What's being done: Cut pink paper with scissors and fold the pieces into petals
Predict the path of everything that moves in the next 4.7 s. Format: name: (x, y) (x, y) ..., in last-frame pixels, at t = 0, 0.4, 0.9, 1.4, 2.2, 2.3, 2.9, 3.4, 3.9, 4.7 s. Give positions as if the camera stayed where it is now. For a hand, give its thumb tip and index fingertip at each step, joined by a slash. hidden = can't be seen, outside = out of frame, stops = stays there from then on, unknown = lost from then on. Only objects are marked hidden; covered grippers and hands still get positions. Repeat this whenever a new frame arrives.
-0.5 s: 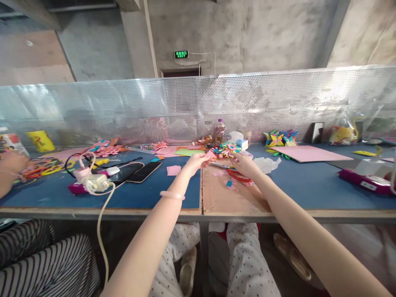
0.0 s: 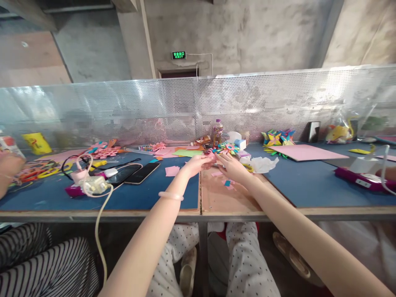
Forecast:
small pink paper square: (210, 156) (209, 157) (211, 157) (203, 149) (205, 153) stops
left hand: (213, 157)/(216, 159) (210, 153)/(214, 155) (212, 159)/(214, 158) (205, 152)/(206, 148) (204, 154)/(204, 155) stops
right hand: (220, 166)/(213, 153) (221, 166)/(213, 153) (219, 163)/(214, 162) (203, 150)/(204, 149) (207, 158)/(206, 154) (208, 157)/(207, 154) (209, 153)/(207, 155) stops

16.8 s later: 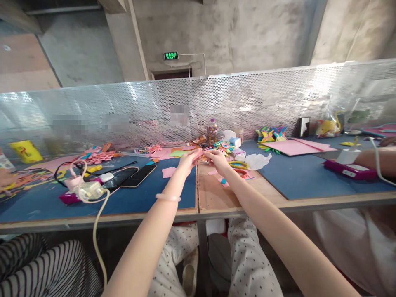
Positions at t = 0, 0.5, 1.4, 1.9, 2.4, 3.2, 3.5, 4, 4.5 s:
right hand: (205, 152)/(204, 155) (207, 152)/(209, 155) (208, 152)/(207, 154) (206, 156)/(206, 156) (206, 160)/(202, 155) (207, 153)/(206, 153) stops

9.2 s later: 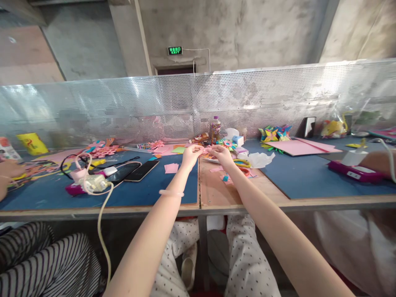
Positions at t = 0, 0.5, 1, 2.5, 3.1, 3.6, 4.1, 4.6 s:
right hand: (209, 150)/(209, 149) (209, 150)/(209, 150) (209, 150)/(208, 150) (206, 153)/(209, 159) (207, 154)/(206, 158) stops

